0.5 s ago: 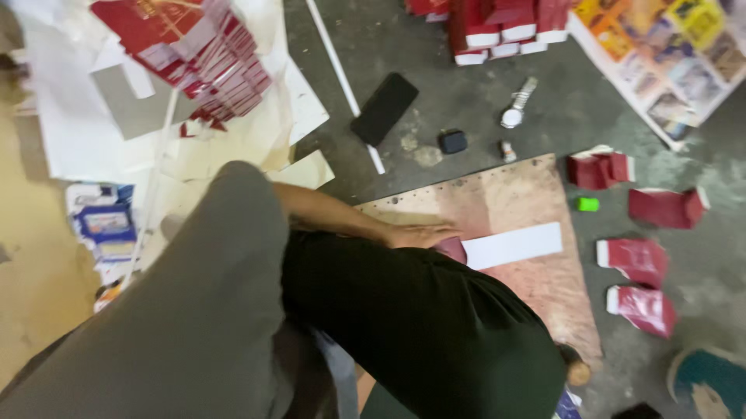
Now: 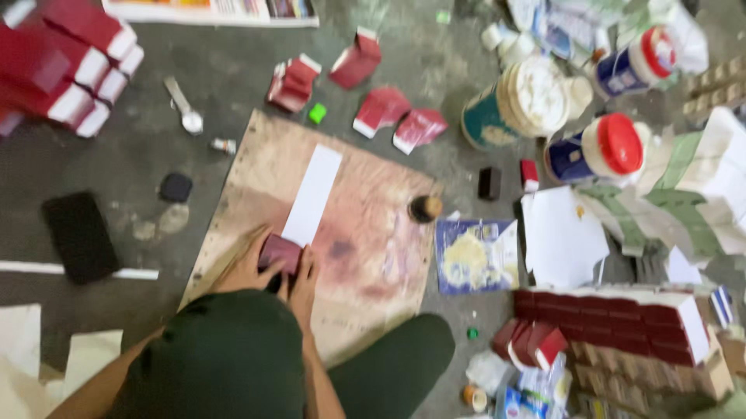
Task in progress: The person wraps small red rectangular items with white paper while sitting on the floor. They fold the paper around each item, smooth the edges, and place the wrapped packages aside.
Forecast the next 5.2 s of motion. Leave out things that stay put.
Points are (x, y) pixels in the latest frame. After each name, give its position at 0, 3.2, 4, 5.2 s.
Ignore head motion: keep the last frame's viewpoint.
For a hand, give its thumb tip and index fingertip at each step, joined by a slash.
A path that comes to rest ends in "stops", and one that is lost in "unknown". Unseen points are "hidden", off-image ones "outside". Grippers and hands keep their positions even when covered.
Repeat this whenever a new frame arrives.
smaller stack of flat red cartons: hidden (306, 166) (310, 186) (303, 202)
left hand: (281, 261)/(269, 223) (257, 169)/(239, 134) (310, 189)/(295, 164) (292, 237)/(290, 169)
right hand: (284, 276)/(306, 251) (301, 193)/(315, 140) (298, 216)/(327, 170) (305, 229)/(320, 183)

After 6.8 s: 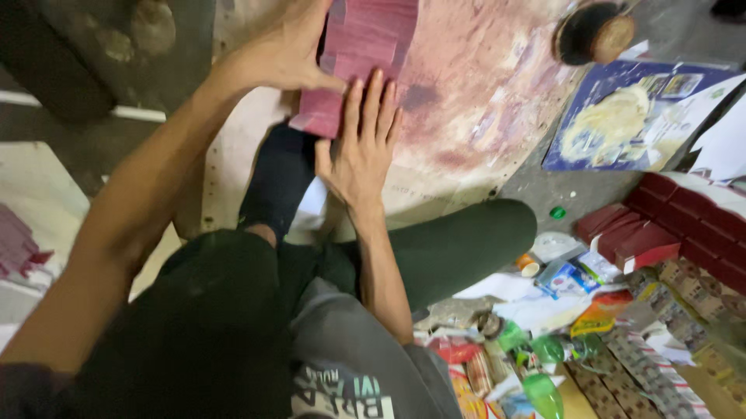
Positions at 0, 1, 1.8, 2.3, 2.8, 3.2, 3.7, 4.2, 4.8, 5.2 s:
stack of flat red cartons: (353, 70) (353, 65) (363, 65) (359, 72) (356, 76) (348, 75) (346, 88) stops
right hand: (327, 137)/(364, 84) (276, 145)/(331, 79) (295, 103)/(360, 30) (400, 101)/(432, 44) (372, 76)/(435, 18) (323, 81)/(393, 25) (413, 122)/(414, 49) (311, 106)/(373, 43) (398, 124)/(418, 64) (320, 164)/(377, 129)

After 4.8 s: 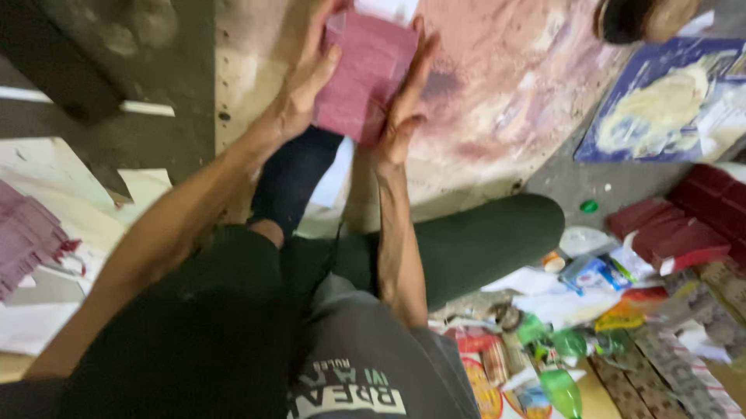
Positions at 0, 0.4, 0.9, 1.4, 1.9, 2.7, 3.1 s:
left hand: (330, 52)/outside (314, 42)/(347, 9) (325, 29)/(348, 0) (356, 16)/(357, 10) (356, 12)/outside (326, 156)/(341, 34) (323, 120)/(335, 21)
right hand: (416, 115)/(442, 45) (333, 156)/(394, 117) (320, 164)/(380, 107) (389, 124)/(445, 54) (431, 88)/(471, 11) (340, 158)/(409, 54) (350, 130)/(395, 57)

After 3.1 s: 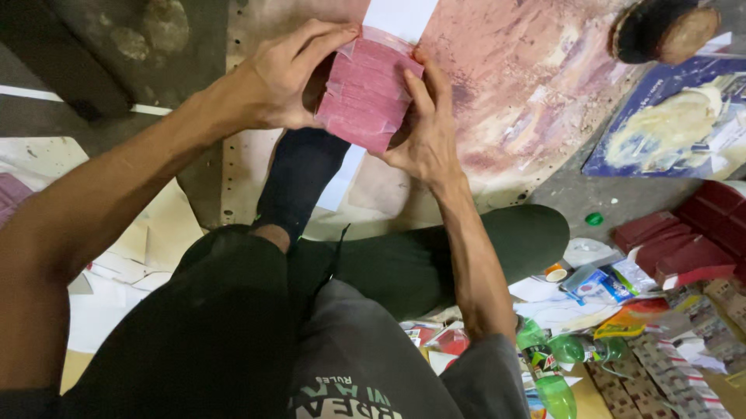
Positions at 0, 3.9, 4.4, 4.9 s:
stack of flat red cartons: (367, 93) (402, 68) (415, 70) (428, 72)
left hand: (333, 126)/(350, 31) (381, 58)/(386, 46) (374, 71)/(376, 68) (385, 73)/(408, 66)
right hand: (360, 136)/(409, 69) (566, 143)/(660, 152) (564, 166)/(632, 162) (354, 222)/(322, 189)

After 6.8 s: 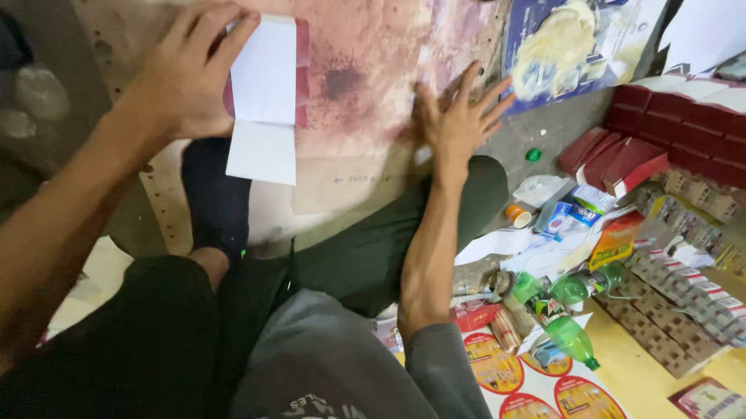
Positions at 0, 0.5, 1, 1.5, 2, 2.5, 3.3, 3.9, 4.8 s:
stack of flat red cartons: (268, 72) (281, 83) (283, 88) (271, 90) (285, 91) (292, 91) (275, 81) (252, 40) (252, 68)
white paper strip: (263, 84) (274, 92) (271, 90) (268, 96) (275, 100) (281, 93) (273, 25) (258, 42) (238, 67)
left hand: (262, 115)/(248, 23) (262, 127)/(251, 39) (275, 136)/(246, 46) (258, 133)/(242, 42) (256, 125)/(246, 36) (265, 131)/(235, 41) (282, 131)/(260, 25) (270, 117)/(247, 36) (220, 130)/(211, 34)
right hand: (416, 96)/(479, 69) (289, 159)/(273, 131) (288, 107)/(308, 70) (407, 70)/(440, 35) (271, 153)/(250, 115) (233, 65)/(298, 0) (267, 104)/(324, 27) (179, 77)/outside (109, 26)/outside

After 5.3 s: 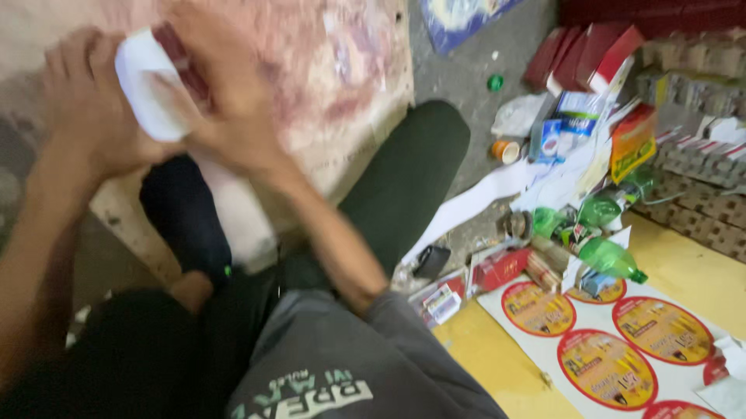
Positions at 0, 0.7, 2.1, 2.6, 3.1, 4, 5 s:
stack of flat red cartons: (166, 81) (160, 71) (188, 40) hidden hidden hidden hidden
white paper strip: (152, 86) (149, 76) (134, 43) hidden hidden hidden hidden
second white paper strip: hidden hidden hidden hidden hidden (483, 190) (192, 113)
left hand: (180, 140)/(117, 48) (181, 136)/(113, 33) (151, 73)/(96, 39) unknown
right hand: (187, 102)/(192, 35) (313, 158)/(337, 115) (181, 73)/(178, 37) unknown

